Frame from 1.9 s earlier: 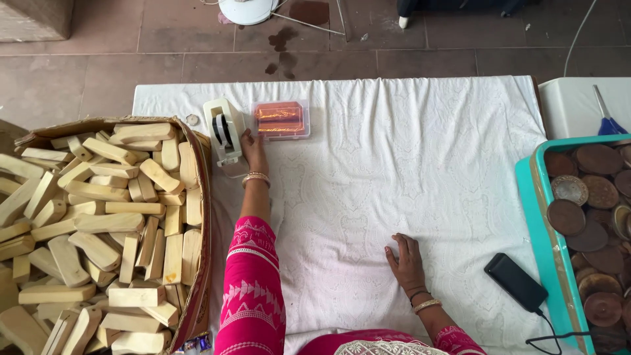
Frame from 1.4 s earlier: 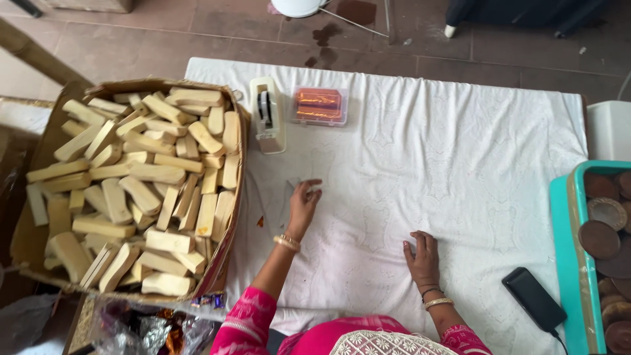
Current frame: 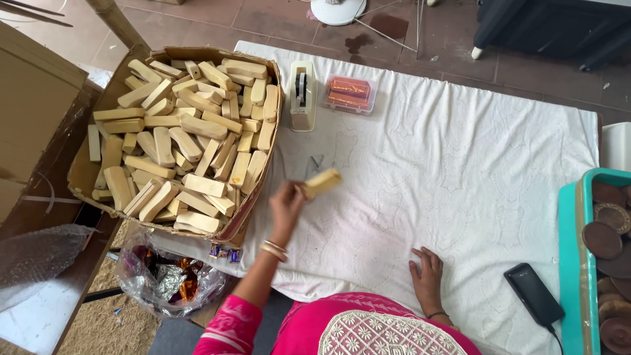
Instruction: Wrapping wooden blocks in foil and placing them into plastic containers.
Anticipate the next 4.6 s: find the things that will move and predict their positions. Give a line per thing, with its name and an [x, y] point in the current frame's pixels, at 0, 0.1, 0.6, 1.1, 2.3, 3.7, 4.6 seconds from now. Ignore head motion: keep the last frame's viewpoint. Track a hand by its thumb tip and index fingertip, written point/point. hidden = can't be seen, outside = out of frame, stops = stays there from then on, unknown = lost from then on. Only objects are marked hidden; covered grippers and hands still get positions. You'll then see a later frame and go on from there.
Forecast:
wooden block with a dark mark: [321, 182] [337, 204] [356, 208] stops
plain wooden block: [255, 170] [255, 170] [255, 170] [255, 170] [247, 153] [412, 240] [410, 241]
small white cloth: [315, 168] [315, 168] [314, 171] [362, 216] [396, 272] hidden [415, 253]
left hand: [303, 188]/[304, 186] [320, 206]/[322, 203] [320, 198]/[320, 182] [359, 234]/[361, 225] [255, 156]/[247, 144] [410, 242]/[406, 227] [367, 216]/[366, 200]
right hand: [410, 263]/[413, 251] [408, 263]/[412, 251] [407, 265]/[410, 251] [401, 243]/[400, 230] [404, 261]/[394, 255] [438, 216]/[424, 228] [404, 240]/[405, 251]

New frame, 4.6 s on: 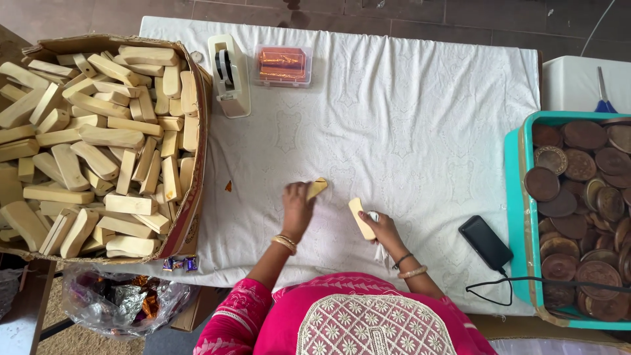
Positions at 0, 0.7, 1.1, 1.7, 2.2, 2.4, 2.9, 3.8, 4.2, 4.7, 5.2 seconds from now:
wooden block with a dark mark: [312, 190] [343, 190] [360, 202] [343, 221] [327, 220] [332, 195] [333, 187] [343, 187] stops
plain wooden block: [362, 218] [354, 182] [354, 182] [354, 182] [354, 182] [353, 189] [350, 188] [355, 188] [353, 198] hidden hidden
small white cloth: [375, 221] [340, 210] [369, 177] [370, 196] [371, 211] [363, 207] [357, 205] [358, 224] [360, 216] [361, 219] [354, 217]
left hand: [318, 198]/[314, 183] [336, 204]/[339, 192] [349, 204]/[360, 196] [343, 204]/[352, 199] [335, 206]/[330, 201] [340, 182]/[334, 174] [337, 205]/[325, 193] [346, 206]/[345, 194] [342, 202]/[334, 195] [344, 211]/[339, 193] [341, 214]/[336, 198]
right hand: [359, 214]/[362, 223] [344, 209]/[338, 198] [380, 171]/[366, 168] [353, 196]/[345, 182] [367, 203]/[369, 199] [349, 206]/[362, 192] [344, 208]/[357, 192] [353, 206]/[353, 190] [355, 201]/[354, 192] [358, 204]/[356, 202] [342, 201]/[337, 185]

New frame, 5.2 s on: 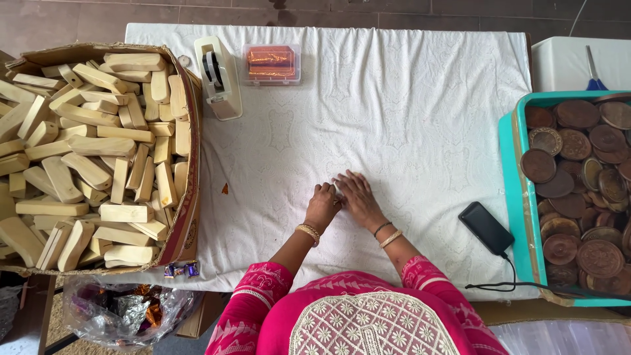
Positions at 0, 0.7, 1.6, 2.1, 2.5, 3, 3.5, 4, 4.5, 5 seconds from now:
wooden block with a dark mark: [345, 180] [342, 177] [318, 158] [300, 159] stops
plain wooden block: hidden [348, 179] [319, 162] [308, 164] hidden hidden hidden hidden hidden hidden
small white cloth: [353, 209] [344, 207] [351, 218] [322, 211] [269, 198] [204, 182] stops
orange and silver foil sheet: hidden hidden hidden hidden hidden hidden hidden [125, 311] [102, 326] [116, 334]
left hand: [340, 207]/[334, 191] [340, 195]/[332, 191] [316, 172]/[304, 161] [306, 222]/[307, 211] [226, 197]/[207, 184] [197, 276]/[194, 275] [138, 314]/[115, 318] [126, 309]/[127, 311] [67, 337]/[68, 335] [124, 308]/[115, 302]
right hand: [340, 194]/[334, 178] [342, 198]/[335, 193] [348, 225]/[349, 213] [322, 224]/[323, 208] [331, 243]/[326, 228] [330, 239]/[325, 228] stops

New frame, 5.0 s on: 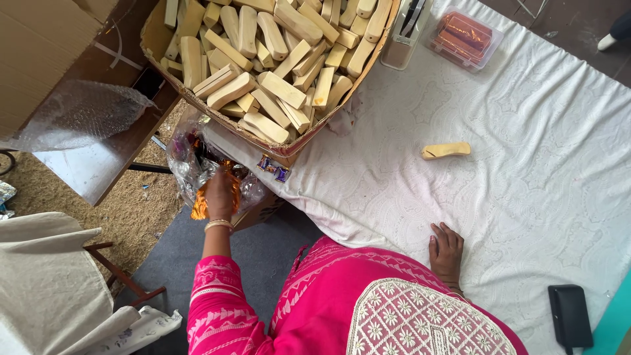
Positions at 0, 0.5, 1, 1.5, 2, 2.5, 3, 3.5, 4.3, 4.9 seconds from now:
wooden block with a dark mark: [446, 150] [446, 150] [446, 150] [446, 150] [446, 150] [446, 150] [445, 159] [496, 179] [453, 185] [454, 188]
orange and silver foil sheet: [214, 193] [236, 192] [400, 206] [456, 219] [456, 215] [455, 208] [450, 210] [454, 202] stops
left hand: [230, 177]/[227, 168] [237, 178]/[237, 172] [398, 181]/[403, 167] [478, 193]/[487, 193] [445, 190]/[437, 171] [429, 221]/[445, 212] [423, 223]/[443, 213] [434, 210]/[452, 194] [439, 187]/[451, 173] [442, 191]/[457, 176]
right hand: [433, 237]/[433, 225] [434, 238]/[434, 227] [438, 240]/[441, 230] [458, 226]/[484, 204] [470, 223]/[476, 218] [481, 204]/[483, 198] [465, 168]/[465, 153] [501, 197]/[518, 185] [466, 201]/[476, 185] [469, 202]/[476, 185]

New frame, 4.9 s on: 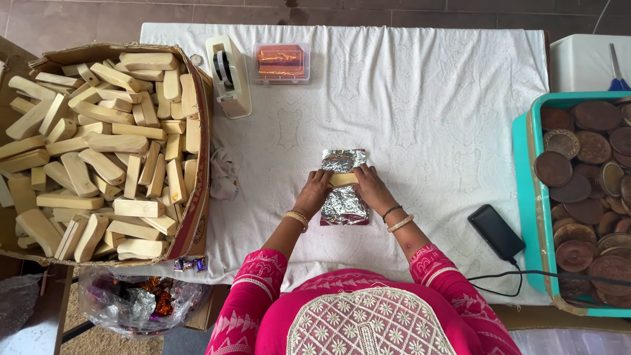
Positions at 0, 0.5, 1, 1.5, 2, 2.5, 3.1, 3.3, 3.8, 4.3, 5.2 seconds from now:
left hand: [331, 190]/[333, 171] [329, 188]/[332, 170] [330, 188]/[330, 172] [332, 190]/[338, 173] [324, 195]/[331, 189] [340, 186]/[338, 174] [341, 192]/[336, 180] [340, 197]/[339, 181] [339, 206]/[340, 184] stops
right hand: [356, 186]/[351, 170] [350, 162]/[351, 142] [349, 178]/[347, 174] [354, 190]/[350, 182] [354, 190]/[355, 186] [350, 193]/[354, 184] [355, 190]/[352, 173] [353, 195]/[353, 175] [352, 205]/[354, 182] [350, 220]/[354, 203] [352, 210]/[356, 202]

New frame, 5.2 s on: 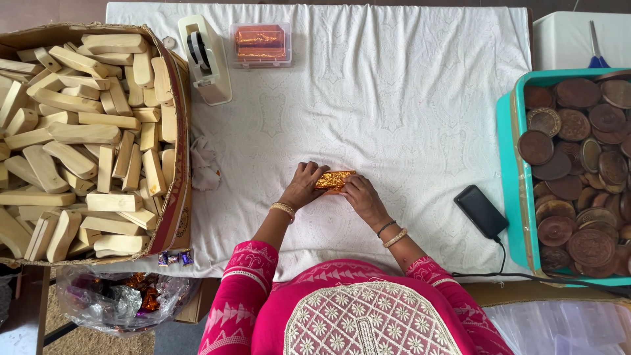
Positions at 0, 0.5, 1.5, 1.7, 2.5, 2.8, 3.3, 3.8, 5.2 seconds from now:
orange and silver foil sheet: [334, 180] [332, 180] [332, 180] [334, 182] [332, 120] [332, 120] [334, 123] [327, 126] [327, 126]
left hand: [327, 191]/[329, 167] [325, 205]/[322, 185] [320, 186]/[321, 175] [323, 191]/[322, 179] [314, 126]/[325, 114] [309, 133]/[326, 118] [320, 141]/[319, 110] [290, 184]/[280, 164] [144, 172]/[128, 161]
right hand: [341, 195]/[345, 188] [342, 188]/[347, 182] [340, 185]/[341, 173] [342, 189]/[346, 177] [343, 125]/[338, 112] [344, 128]/[340, 116] [346, 146]/[353, 127] [354, 211]/[353, 196] [358, 211]/[357, 199]

